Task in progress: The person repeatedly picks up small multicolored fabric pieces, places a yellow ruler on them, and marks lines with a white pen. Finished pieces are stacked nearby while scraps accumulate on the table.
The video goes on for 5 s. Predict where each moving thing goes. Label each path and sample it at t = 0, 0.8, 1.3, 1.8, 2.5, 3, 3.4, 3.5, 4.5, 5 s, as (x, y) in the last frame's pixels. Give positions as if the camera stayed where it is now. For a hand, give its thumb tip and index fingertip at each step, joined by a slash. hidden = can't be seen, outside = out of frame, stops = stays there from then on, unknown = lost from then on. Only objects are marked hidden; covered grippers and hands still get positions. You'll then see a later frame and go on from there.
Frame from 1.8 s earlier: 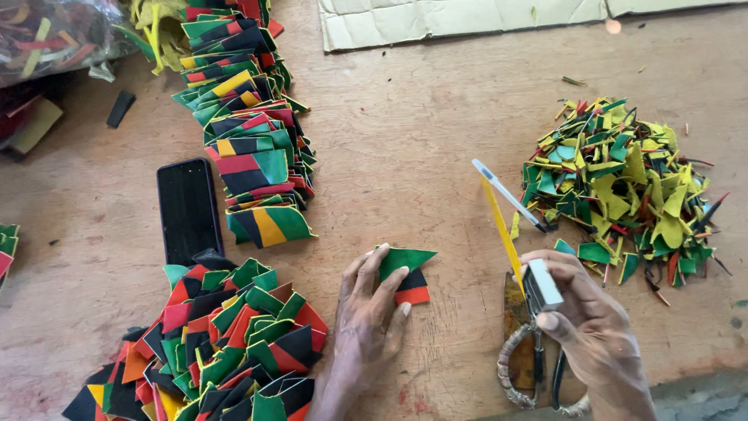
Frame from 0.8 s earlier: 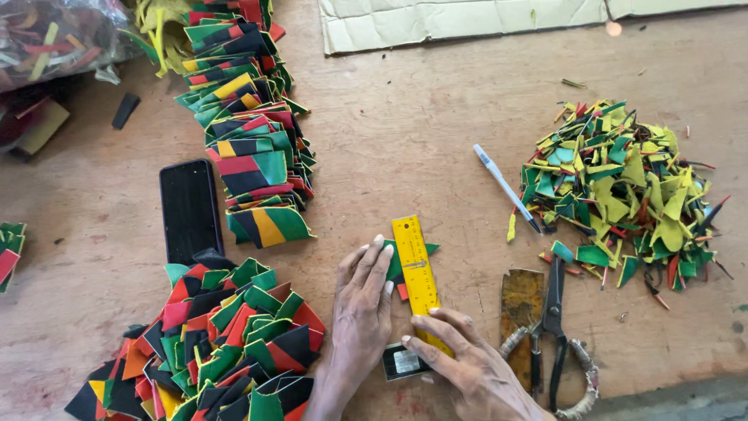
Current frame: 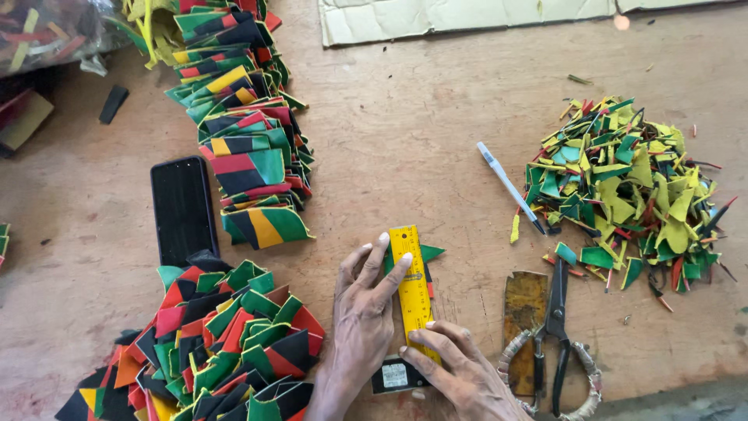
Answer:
white pen: (511, 187) (511, 187) (511, 187) (511, 187) (511, 187) (511, 187) (511, 187) (511, 187) (514, 188) (538, 249)
left hand: (390, 292)/(406, 259) (403, 293)/(417, 262) (392, 292)/(416, 260) (391, 292)/(416, 262) (391, 293)/(414, 263) (389, 295)/(416, 263) (387, 295)/(416, 263) (387, 294)/(417, 262) (405, 292)/(418, 262) (409, 291)/(399, 241)
right hand: (416, 395)/(404, 352) (428, 385)/(409, 350) (433, 381)/(410, 350) (432, 383)/(412, 351) (434, 386)/(412, 352) (433, 386)/(412, 352) (433, 385)/(412, 352) (433, 384)/(412, 352) (530, 224)/(531, 202) (474, 253)/(476, 245)

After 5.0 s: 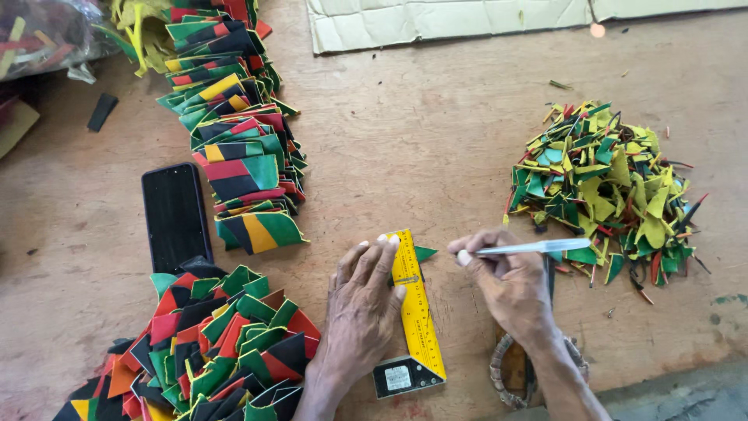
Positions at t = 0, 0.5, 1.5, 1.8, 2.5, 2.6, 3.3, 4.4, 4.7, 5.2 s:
yellow try square ruler: (413, 299) (411, 297) (410, 296) (424, 289) (467, 274) (467, 275) (416, 299) stops
white pen: (526, 248) (481, 252) (505, 349) (421, 379) (451, 347) (451, 350) (411, 392) (411, 390) (411, 389) (531, 286)
red-black fabric piece with green triangle: (422, 255) (387, 262) (420, 253) (397, 266) (395, 280) (400, 280) (433, 269) stops
left hand: (401, 291)/(391, 241) (410, 302)/(404, 256) (407, 303)/(402, 257) (392, 287)/(382, 236) (359, 289)/(377, 230) (372, 292)/(382, 234) (389, 292)/(400, 254) (377, 301)/(414, 257) (383, 299)/(413, 257) (420, 305)/(408, 253)
right hand: (464, 253)/(467, 245) (437, 253)/(437, 244) (452, 332)/(444, 319) (429, 382)/(416, 340) (454, 363)/(448, 315) (460, 364)/(449, 318) (445, 390)/(411, 354) (429, 396)/(412, 353) (428, 394)/(410, 353) (479, 282)/(472, 268)

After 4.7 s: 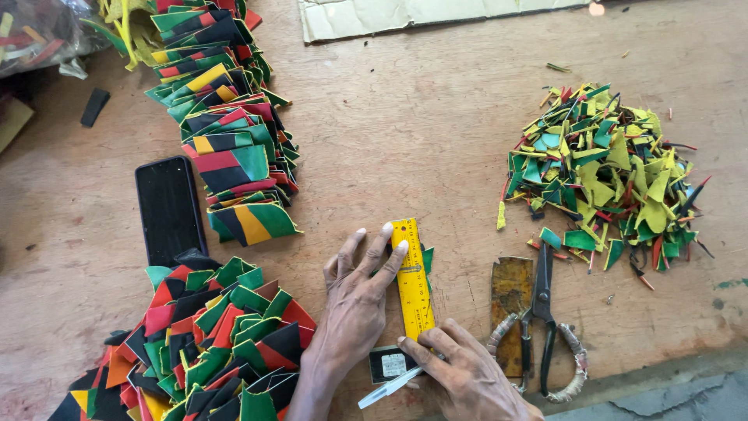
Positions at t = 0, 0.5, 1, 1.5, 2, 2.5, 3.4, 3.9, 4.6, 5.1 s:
yellow try square ruler: (414, 289) (413, 286) (411, 285) (411, 284) (411, 285) (411, 285) (458, 269) (488, 277) (479, 294) (479, 294)
white pen: (403, 378) (520, 272) (473, 239) (467, 246) (470, 244) (482, 295) (429, 365) (427, 343) (408, 237) (421, 213)
red-black fabric piece with green triangle: (428, 260) (417, 257) (406, 254) (407, 253) (406, 253) (404, 253) (389, 260) (386, 258) (383, 266) (361, 201)
left hand: (374, 290)/(403, 247) (411, 295)/(398, 243) (409, 293)/(395, 242) (409, 293)/(395, 242) (409, 294)/(395, 243) (408, 293)/(395, 242) (380, 269)/(374, 227) (400, 289)/(378, 229) (295, 347)/(298, 297) (296, 339)/(287, 310)
right hand: (421, 383)/(403, 342) (469, 269)/(461, 256) (433, 237)/(430, 228) (427, 239)/(424, 232) (430, 240)/(427, 232) (439, 285)/(436, 276) (415, 347)/(432, 311) (434, 350)/(435, 292) (404, 254)/(420, 225) (423, 233)/(434, 225)

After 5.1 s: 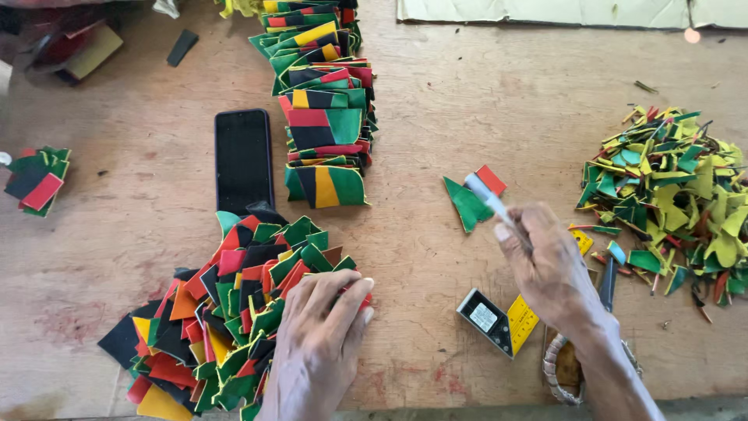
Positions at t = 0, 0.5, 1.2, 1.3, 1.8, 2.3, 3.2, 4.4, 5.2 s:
yellow try square ruler: (532, 304) (532, 304) (532, 304) (532, 304) (532, 304) (536, 277) (522, 280) (453, 284) (435, 300)
white pen: (498, 210) (493, 234) (485, 224) (499, 265) (487, 213) (490, 343) (501, 375) (448, 385) (511, 248)
red-black fabric piece with green band: hidden (338, 364) (326, 323) (330, 323) (349, 316) (356, 306) (440, 264) (435, 260) (428, 249)
brown rectangular template plate: (566, 345) (566, 345) (566, 345) (566, 345) (566, 345) (566, 345) (566, 345) (566, 345) (544, 279)
left hand: (367, 315)/(364, 284) (342, 388)/(348, 315) (336, 333)/(313, 292) (338, 334)/(325, 305) (341, 322)/(340, 315) (356, 316)/(345, 272) (429, 287)/(422, 234) (431, 292)/(428, 228) (423, 281)/(420, 234)
right hand: (500, 230)/(508, 225) (499, 252)/(506, 246) (484, 249)/(487, 220) (492, 284)/(497, 255) (502, 228)/(488, 201) (482, 356)/(498, 299) (491, 358)/(496, 314) (464, 391)/(446, 338) (495, 283)/(523, 229)

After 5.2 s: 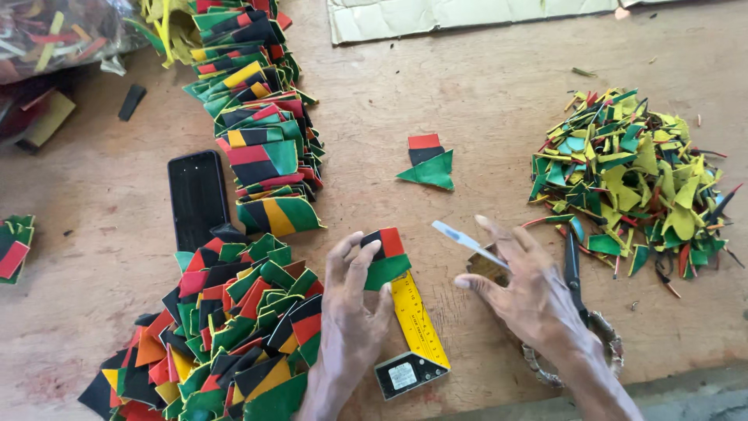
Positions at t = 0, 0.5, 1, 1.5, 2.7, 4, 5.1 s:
yellow try square ruler: (410, 306) (410, 306) (410, 306) (410, 306) (410, 306) (420, 284) (421, 283)
white pen: (473, 246) (460, 258) (510, 251) (506, 255) (514, 262) (416, 382) (525, 285)
red-black fabric piece with green band: (385, 257) (385, 254) (457, 262) (461, 257) (435, 253) (427, 256) (401, 263)
brown rectangular template plate: (493, 275) (456, 265) (489, 262) (500, 258) (498, 222) stops
left hand: (387, 289)/(375, 244) (390, 280)/(359, 230) (449, 294)/(452, 248) (443, 300)/(466, 268) (430, 286)/(418, 220) (399, 282)/(406, 244) (418, 293)/(408, 245)
right hand: (459, 282)/(485, 225) (459, 299)/(469, 235) (491, 295)/(501, 240) (500, 288)/(497, 238) (518, 279)/(526, 231) (449, 381)/(416, 338) (476, 279)/(463, 266)

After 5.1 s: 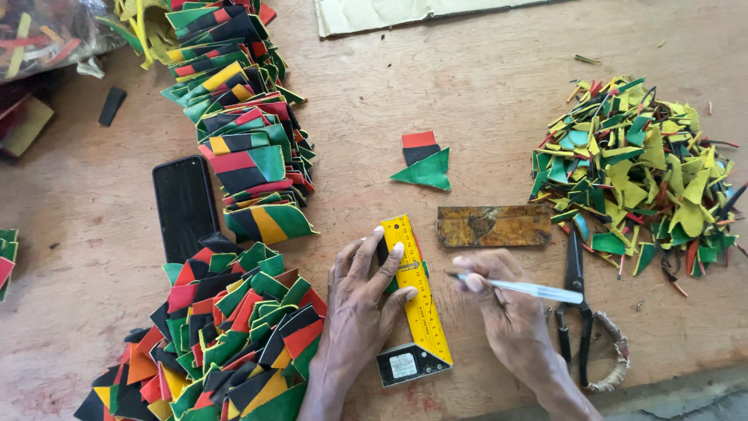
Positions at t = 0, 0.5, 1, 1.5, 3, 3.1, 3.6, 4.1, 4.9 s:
yellow try square ruler: (415, 284) (413, 283) (413, 284) (410, 285) (449, 257) (444, 259) (416, 292) stops
white pen: (520, 288) (482, 266) (472, 260) (493, 338) (473, 380) (458, 382) (428, 402) stops
red-black fabric piece with green band: (392, 267) (388, 265) (387, 265) (384, 265) (406, 278) (406, 273) (396, 273) stops
left hand: (410, 297)/(398, 248) (410, 296)/(396, 247) (408, 294)/(394, 246) (407, 295)/(393, 247) (395, 311)/(399, 274) (401, 314)/(395, 272) (393, 310)/(398, 265) (393, 308)/(403, 264) (396, 309)/(408, 269)
right hand: (469, 282)/(456, 268) (439, 254)/(435, 243) (433, 252)/(426, 241) (451, 314)/(447, 312) (485, 361)/(454, 324) (481, 358)/(444, 325) (448, 396)/(419, 353) (430, 399)/(415, 356) (427, 398)/(415, 357)

